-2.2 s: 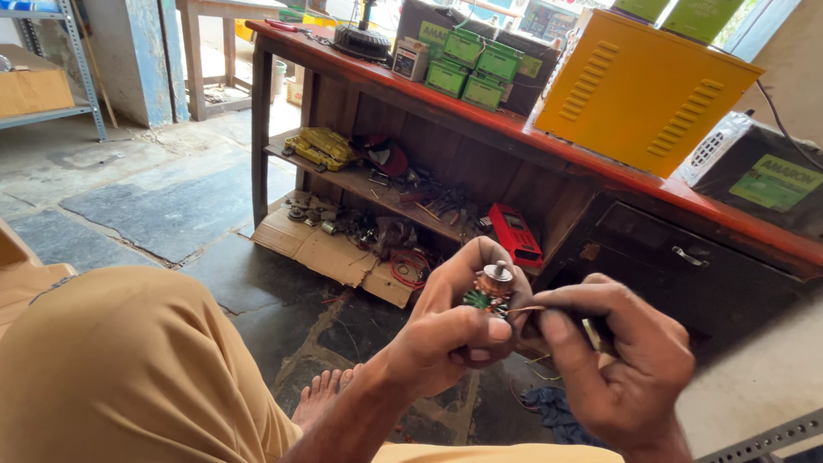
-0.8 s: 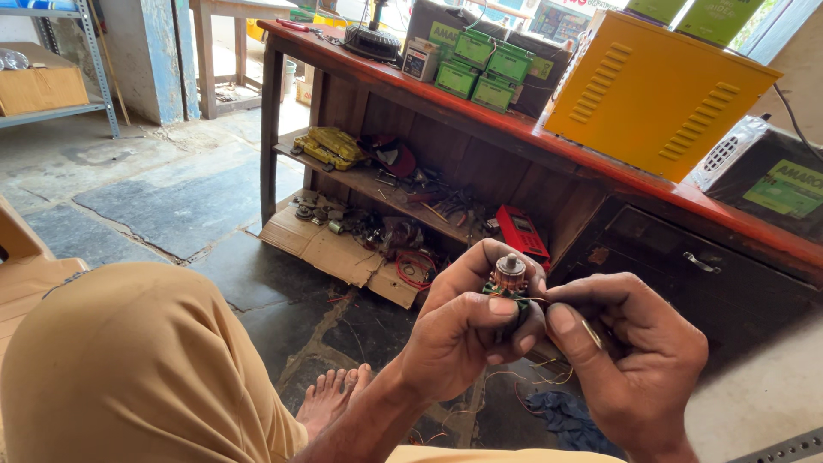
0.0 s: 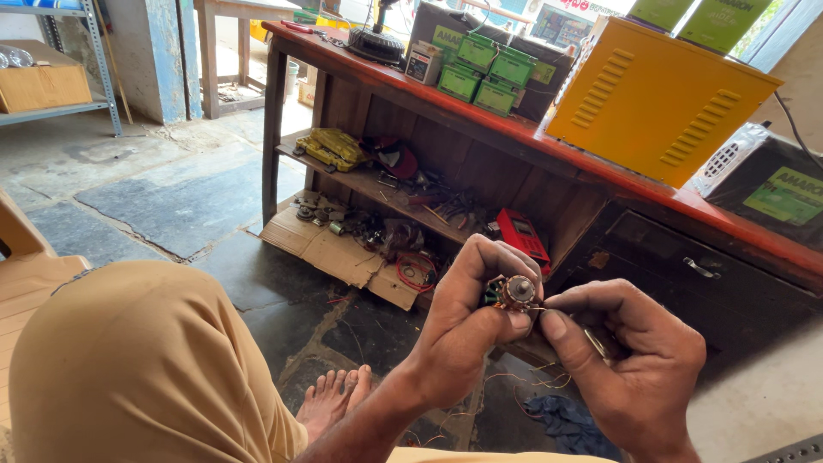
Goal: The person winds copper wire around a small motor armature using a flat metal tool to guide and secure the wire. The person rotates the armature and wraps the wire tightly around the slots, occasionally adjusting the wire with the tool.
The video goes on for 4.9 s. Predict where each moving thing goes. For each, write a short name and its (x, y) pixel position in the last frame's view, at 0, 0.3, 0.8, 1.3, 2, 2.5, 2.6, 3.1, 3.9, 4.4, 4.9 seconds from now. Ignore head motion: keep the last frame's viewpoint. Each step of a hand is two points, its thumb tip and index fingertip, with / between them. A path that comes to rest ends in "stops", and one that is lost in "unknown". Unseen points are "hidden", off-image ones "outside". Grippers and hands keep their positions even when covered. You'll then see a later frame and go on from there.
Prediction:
flat metal tool: (597, 345) (593, 347) (595, 334) (593, 339) (599, 350) (594, 358) (592, 355) (584, 359) (599, 381) (621, 368) (657, 366)
thin copper wire: (539, 309) (540, 306) (541, 298) (544, 300) (543, 301) (537, 299) (539, 297) (551, 293) (548, 291) (560, 293) (576, 296)
left hand: (516, 317)/(523, 279) (512, 316)/(520, 279) (499, 292)/(520, 270) (508, 323)/(521, 272) (514, 309)/(519, 270) (521, 292)/(509, 260) (523, 290)/(509, 259) (528, 300)/(520, 260) (501, 287)/(533, 243) (524, 324)/(562, 263) (537, 305)/(540, 245)
right hand: (551, 317)/(557, 302) (552, 313)/(560, 300) (553, 305)/(558, 291) (552, 307)/(565, 294) (558, 309)/(562, 293) (556, 317)/(559, 298) (557, 312)/(561, 296) (560, 296)/(574, 287) (570, 300)/(576, 284) (595, 300)/(604, 284) (623, 297)/(633, 285)

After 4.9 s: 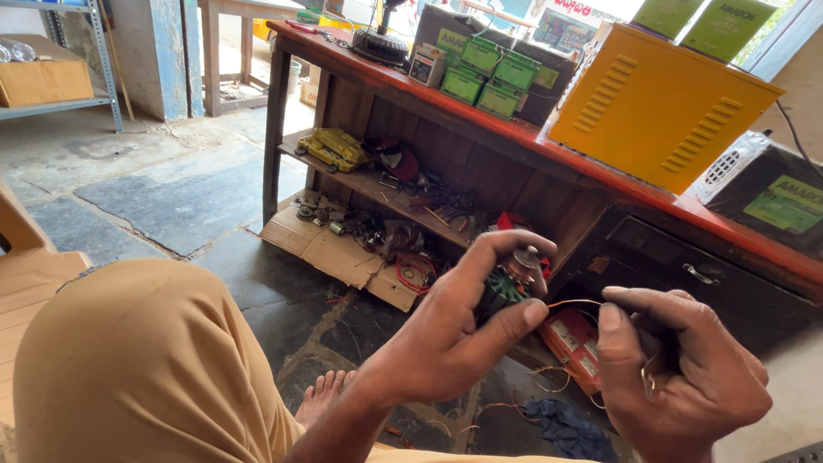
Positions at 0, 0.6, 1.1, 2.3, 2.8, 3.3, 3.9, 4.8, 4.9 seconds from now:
small motor armature: (507, 286) (516, 295) (521, 292) (507, 297) (520, 297) (522, 293) (518, 298) (509, 302) (507, 303)
flat metal tool: (653, 372) (627, 390) (614, 392) (583, 414) (584, 420) (607, 369) (583, 440) (568, 436) (569, 434)
thin copper wire: (575, 301) (549, 311) (546, 298) (533, 311) (540, 313) (533, 307) (524, 325) stops
left hand: (538, 309)/(541, 250) (544, 328)/(539, 249) (549, 312)/(555, 261) (495, 314)/(543, 283) (512, 324)/(559, 269) (511, 312)/(544, 253) (503, 323)/(557, 257) (509, 324)/(551, 272) (508, 325)/(551, 273)
right hand: (621, 303)/(632, 291) (566, 313)/(586, 290) (565, 311)/(596, 305) (535, 321)/(564, 306) (550, 326)/(570, 305) (542, 307)/(554, 291) (515, 351)/(540, 327) (522, 353)/(535, 332) (519, 347)/(535, 327)

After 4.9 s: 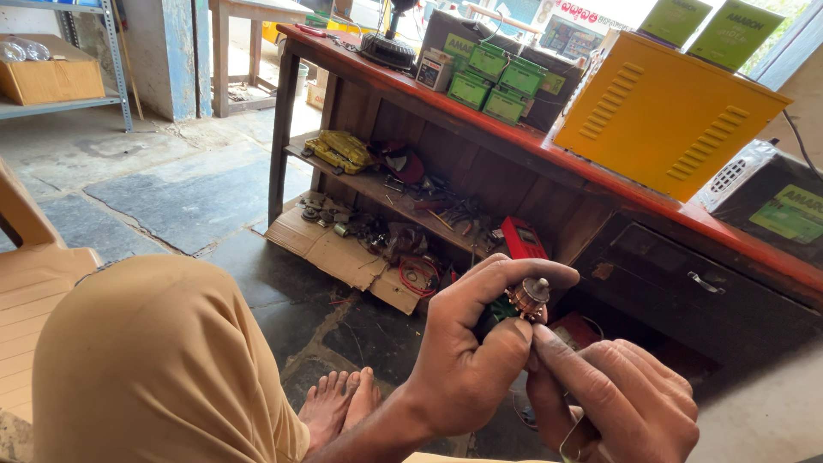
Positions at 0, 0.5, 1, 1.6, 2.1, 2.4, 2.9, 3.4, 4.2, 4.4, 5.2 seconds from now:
small motor armature: (517, 305) (521, 301) (520, 325) (533, 327) (530, 322) (531, 324) (530, 335) (530, 323) (508, 303) (504, 299) (516, 306)
flat metal tool: (577, 437) (590, 418) (607, 424) (614, 417) (605, 427) (612, 432) (607, 431) (579, 415) (549, 390) (561, 396) (613, 392)
thin copper wire: (531, 327) (536, 323) (541, 331) (554, 328) (545, 327) (550, 337) (555, 342) (552, 332) (524, 333) (515, 341) (552, 300)
left hand: (518, 327)/(561, 276) (515, 328)/(561, 282) (518, 277)/(572, 276) (516, 271)/(568, 276) (508, 268)/(560, 268) (512, 280)/(561, 282) (502, 293)/(556, 305) (502, 287)/(553, 280) (490, 249)/(526, 244) (479, 242)/(522, 247) (499, 253)/(534, 251)
right hand: (528, 350)/(545, 330) (539, 335)/(556, 320) (552, 349)/(560, 332) (571, 337)/(585, 328) (562, 342)/(577, 332) (564, 350)/(578, 341) (575, 346)/(594, 341) (556, 330)/(572, 318) (530, 342)/(534, 328) (528, 344)/(529, 334) (585, 321)/(585, 311)

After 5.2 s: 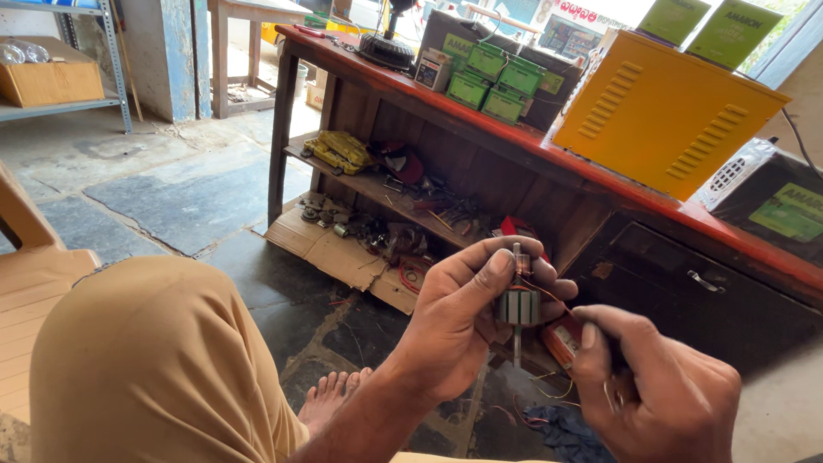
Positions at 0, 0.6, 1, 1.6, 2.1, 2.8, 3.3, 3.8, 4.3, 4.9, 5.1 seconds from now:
small motor armature: (518, 305) (511, 304) (515, 307) (545, 290) (536, 271) (529, 282) (524, 284) (547, 317) (545, 320) (544, 303) (545, 296)
flat metal tool: (616, 390) (603, 400) (584, 387) (641, 383) (638, 360) (587, 340) (613, 359) (609, 366) (610, 363) hidden hidden
thin copper wire: (554, 298) (531, 324) (521, 333) (549, 314) (553, 302) (533, 321) (542, 321) (564, 320) (568, 309) (560, 308) (561, 301)
left hand: (501, 252)/(536, 249) (500, 252)/(523, 248) (508, 262)/(522, 249) (520, 298)/(549, 219) (524, 286)/(533, 202) (535, 281)/(536, 258) (542, 292)/(537, 268) (549, 310)/(555, 291) (545, 339)/(555, 306) (548, 327)/(533, 260) (551, 321)/(558, 270)
right hand: (588, 319)/(587, 309) (544, 345)/(543, 318) (525, 349)/(530, 332) (555, 321)/(572, 307) (575, 315)/(568, 296) (540, 333)/(527, 327) (554, 339)/(552, 324) (571, 311)/(592, 301) (571, 305)/(590, 302) (562, 318)/(586, 303) (562, 321)/(588, 296)

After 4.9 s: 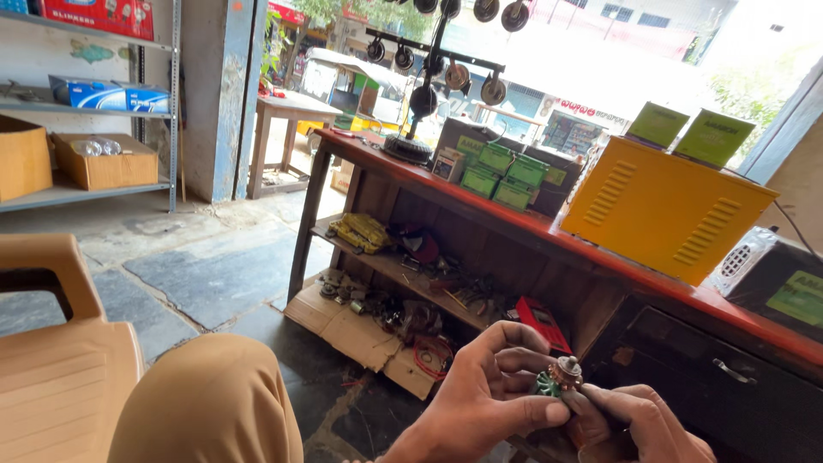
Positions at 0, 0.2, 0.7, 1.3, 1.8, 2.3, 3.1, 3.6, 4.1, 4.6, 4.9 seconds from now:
small motor armature: (557, 382) (558, 375) (571, 381) (572, 397) (569, 401) (548, 378) (528, 346) (524, 354) (525, 354) (543, 381) (551, 397)
flat metal tool: hidden hidden hidden outside outside (625, 461) outside outside outside outside outside
thin copper wire: (575, 390) (575, 382) (592, 387) (594, 399) (592, 400) (565, 393) (538, 399) (539, 401) (539, 403) (555, 404) (569, 395)
left hand: (561, 405)/(545, 342) (563, 398)/(569, 352) (571, 406)/(584, 356) (566, 421)/(587, 371) (562, 427)/(582, 381) (532, 384)/(553, 339) (514, 328)/(521, 325) (502, 322)/(527, 346) (502, 325)/(527, 346) (545, 358)/(537, 348) (559, 369)/(553, 364)
right hand: (578, 399)/(598, 385) (578, 403)/(600, 378) (602, 387)/(616, 380) (606, 393)/(626, 393) (599, 396)/(619, 396) (581, 404)/(582, 417) (542, 442)/(538, 423) (553, 441)/(544, 427) (542, 437)/(536, 423) (568, 410)/(570, 401) (584, 394)/(588, 386)

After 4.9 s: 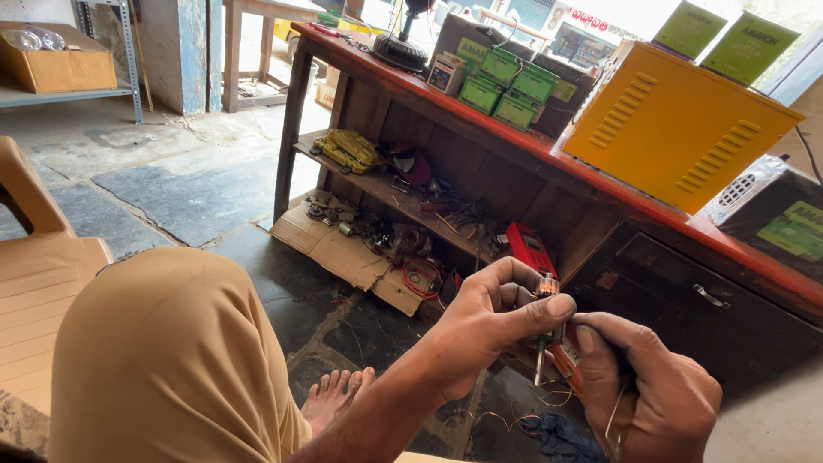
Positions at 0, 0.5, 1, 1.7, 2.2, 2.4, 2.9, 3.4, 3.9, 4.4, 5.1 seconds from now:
small motor armature: (545, 324) (559, 325) (569, 323) (575, 327) (538, 287) (538, 283) (538, 290) (543, 302) (564, 315) (577, 322) (577, 336)
flat metal tool: (617, 414) (612, 411) (628, 401) (641, 404) (601, 422) (594, 431) (565, 433) (594, 413) (603, 405) (604, 411) (655, 385)
thin copper wire: (566, 323) (575, 315) (589, 324) (595, 322) (555, 316) (552, 317) (542, 336) (565, 337) (590, 327) (601, 334) (603, 328)
left hand: (560, 297)/(550, 289) (569, 328)/(568, 303) (578, 355)/(591, 293) (571, 359)/(593, 301) (516, 268)/(545, 244) (511, 264)/(544, 247) (537, 268)/(541, 261) (571, 300)/(547, 273) (578, 326)/(567, 293) (589, 369)/(593, 295) (573, 374)/(592, 310)
right hand: (583, 323)/(588, 315) (585, 323)/(595, 312) (599, 326)/(611, 317) (612, 325)/(617, 312) (570, 338)/(570, 322) (564, 343)/(561, 327) (547, 350)/(554, 337) (562, 346)/(622, 352) (594, 333)/(630, 334) (589, 336)/(634, 339) (616, 329)/(632, 325)

